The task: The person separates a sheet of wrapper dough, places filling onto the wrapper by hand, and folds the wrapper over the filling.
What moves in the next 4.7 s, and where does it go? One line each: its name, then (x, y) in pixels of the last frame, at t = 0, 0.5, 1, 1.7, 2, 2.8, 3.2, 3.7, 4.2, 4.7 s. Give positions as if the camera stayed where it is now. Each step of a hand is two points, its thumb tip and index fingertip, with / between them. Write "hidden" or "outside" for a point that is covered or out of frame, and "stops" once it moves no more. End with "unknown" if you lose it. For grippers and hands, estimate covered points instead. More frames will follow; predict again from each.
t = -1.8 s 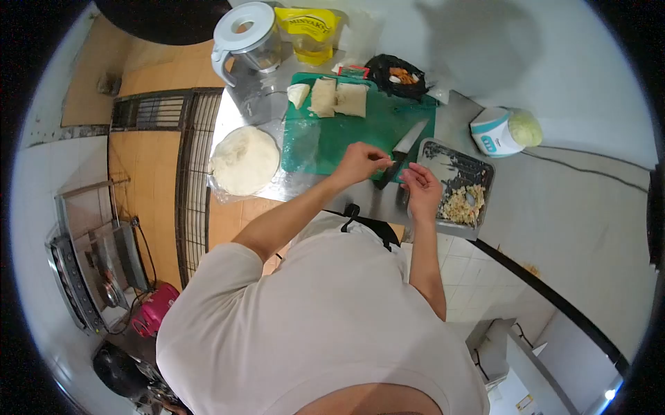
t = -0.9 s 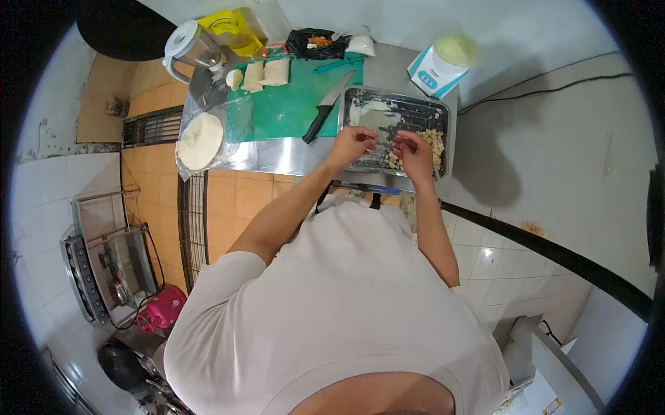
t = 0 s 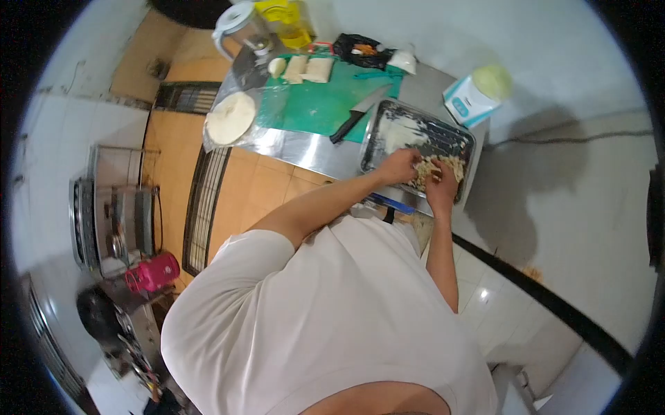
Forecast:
thin round dough wrapper: hidden hidden hidden hidden hidden (226, 115) (213, 109) (194, 104) (242, 98) (311, 106)
left hand: (419, 170)/(417, 162) (420, 169)/(417, 162) (422, 166)/(420, 160) (418, 166)/(418, 158) (406, 155)/(407, 150) (234, 134)/(235, 129) (208, 111)/(212, 107) (180, 92)/(182, 87) (222, 93)/(224, 90) (294, 94)/(302, 90)
right hand: (429, 172)/(433, 162) (428, 169)/(430, 160) (430, 170)/(432, 160) (432, 167)/(432, 158) (424, 162)/(423, 150) (300, 122)/(304, 116) (242, 104)/(239, 85) (203, 90)/(208, 88) (256, 99)/(258, 94) (329, 96)/(335, 94)

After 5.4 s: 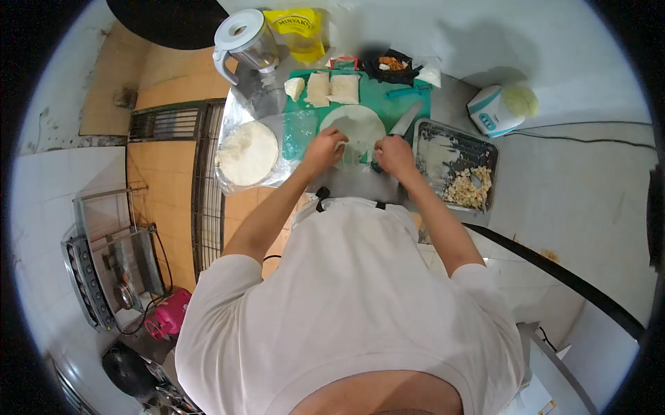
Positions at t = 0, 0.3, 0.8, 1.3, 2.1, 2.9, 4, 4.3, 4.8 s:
left hand: (340, 148)/(344, 140) (331, 155)/(333, 146) (331, 130)/(325, 115) (331, 125)/(328, 118) (269, 168)/(264, 157) (302, 180)/(303, 171) (349, 160)/(350, 156) (351, 149)/(351, 149) (347, 154)/(348, 150)
right hand: (380, 152)/(380, 149) (397, 162)/(395, 160) (370, 118)/(373, 106) (372, 117)/(374, 112) (373, 169)/(378, 168) (368, 154)/(367, 150) (378, 169)/(379, 164) stops

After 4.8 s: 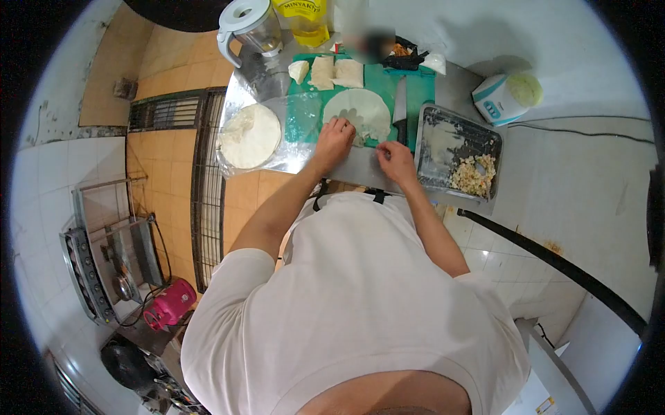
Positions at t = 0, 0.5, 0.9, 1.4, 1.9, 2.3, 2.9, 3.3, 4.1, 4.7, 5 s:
thin round dough wrapper: hidden hidden (248, 135) (248, 135) (248, 136) (246, 135) (250, 136) (245, 138) (228, 109) (348, 143) (356, 131)
left hand: (351, 136)/(352, 132) (341, 133)/(343, 122) (275, 150)/(269, 141) (263, 158)/(260, 154) (258, 155)/(256, 153) (263, 162)/(260, 155) (261, 159)/(259, 157) (243, 145)/(242, 143) (201, 113)/(199, 103) (323, 133)/(326, 118) (334, 117)/(335, 111)
right hand: (379, 152)/(381, 148) (356, 148)/(358, 138) (355, 147)/(356, 138) (340, 142)/(339, 134) (295, 142)/(297, 135) (288, 150)/(289, 142) (290, 153)/(291, 146) (255, 139)/(251, 125) (234, 100)/(241, 89) (377, 140)/(374, 134) (379, 120)/(380, 116)

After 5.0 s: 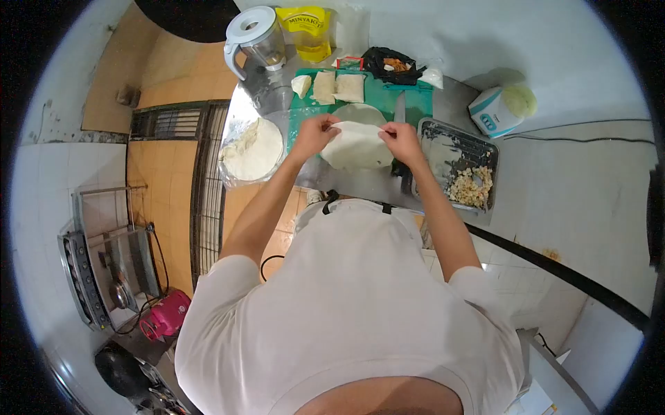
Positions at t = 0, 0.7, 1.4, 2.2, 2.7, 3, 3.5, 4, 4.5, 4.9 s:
small folded dough wedge: (301, 85) (301, 85) (301, 85) (304, 84) (284, 86) (276, 116) (257, 140) (253, 142) (251, 146) (248, 147)
narrow folded dough parcel: (324, 87) (324, 87) (324, 87) (324, 87) (324, 87) (320, 88) (325, 90) (325, 90) (315, 87) (310, 88)
left hand: (336, 131)/(337, 124) (339, 119)/(336, 115) (320, 107)/(317, 98) (312, 90)/(300, 72) (292, 85)/(283, 78) (281, 113)/(274, 106) (260, 139)/(253, 131) (256, 139)/(248, 132) stops
right hand: (380, 134)/(380, 130) (379, 123)/(380, 122) (347, 90)/(362, 89) (346, 85)/(359, 83) (343, 82)/(354, 75) (321, 81)/(331, 77) (323, 82)/(336, 79) (320, 88)/(333, 80) (310, 84)/(319, 77) (306, 85)/(315, 79)

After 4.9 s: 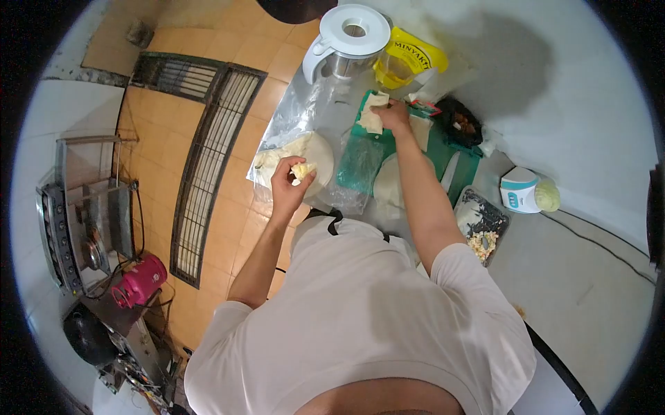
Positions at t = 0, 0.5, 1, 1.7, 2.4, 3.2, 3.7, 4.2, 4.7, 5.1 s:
small folded dough wedge: (301, 171) (313, 178) (321, 191) (323, 196) (330, 197) (407, 186) (357, 150) (390, 152) (470, 166) (480, 170)
square folded dough parcel: (420, 132) (411, 129) (411, 128) (404, 120) stops
left hand: (313, 175)/(305, 163) (323, 181)/(317, 170) (331, 193)/(324, 183) (333, 200)/(326, 189) (341, 200)/(335, 189) (411, 200)/(411, 170) (358, 160)/(357, 141) (391, 162)/(392, 141) (472, 174)/(477, 159) (477, 171)/(489, 162)
right hand: (370, 108)/(379, 102) (410, 116)/(423, 113) (411, 129)/(424, 128) (407, 118)/(407, 112) (410, 126)/(420, 119) (428, 203)/(417, 196) (426, 206)/(421, 198) (423, 204)/(421, 196) (433, 215)/(432, 208) (442, 219)/(443, 211)

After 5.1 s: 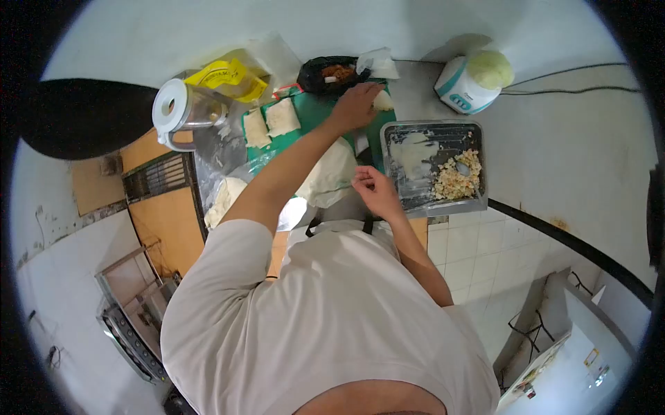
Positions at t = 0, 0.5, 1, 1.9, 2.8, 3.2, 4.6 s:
thin round dough wrapper: (313, 138) (314, 139) (320, 145) (325, 163) (322, 173) (326, 155) (326, 141)
thin round dough wrapper: (329, 174) (322, 170) (325, 166) (324, 168) (323, 179) (325, 164) (324, 152)
left hand: (375, 105)/(379, 87) (298, 157)/(291, 147) (297, 151)/(293, 146) (300, 166)/(295, 163) (294, 194)/(291, 190) (297, 165)/(295, 162) (294, 157)/(285, 143)
right hand: (354, 182)/(358, 172) (330, 148)/(330, 131) (331, 141)/(335, 130) (334, 160)/(337, 151) (346, 187)/(346, 178) (340, 151)/(339, 142) (373, 170)/(376, 167)

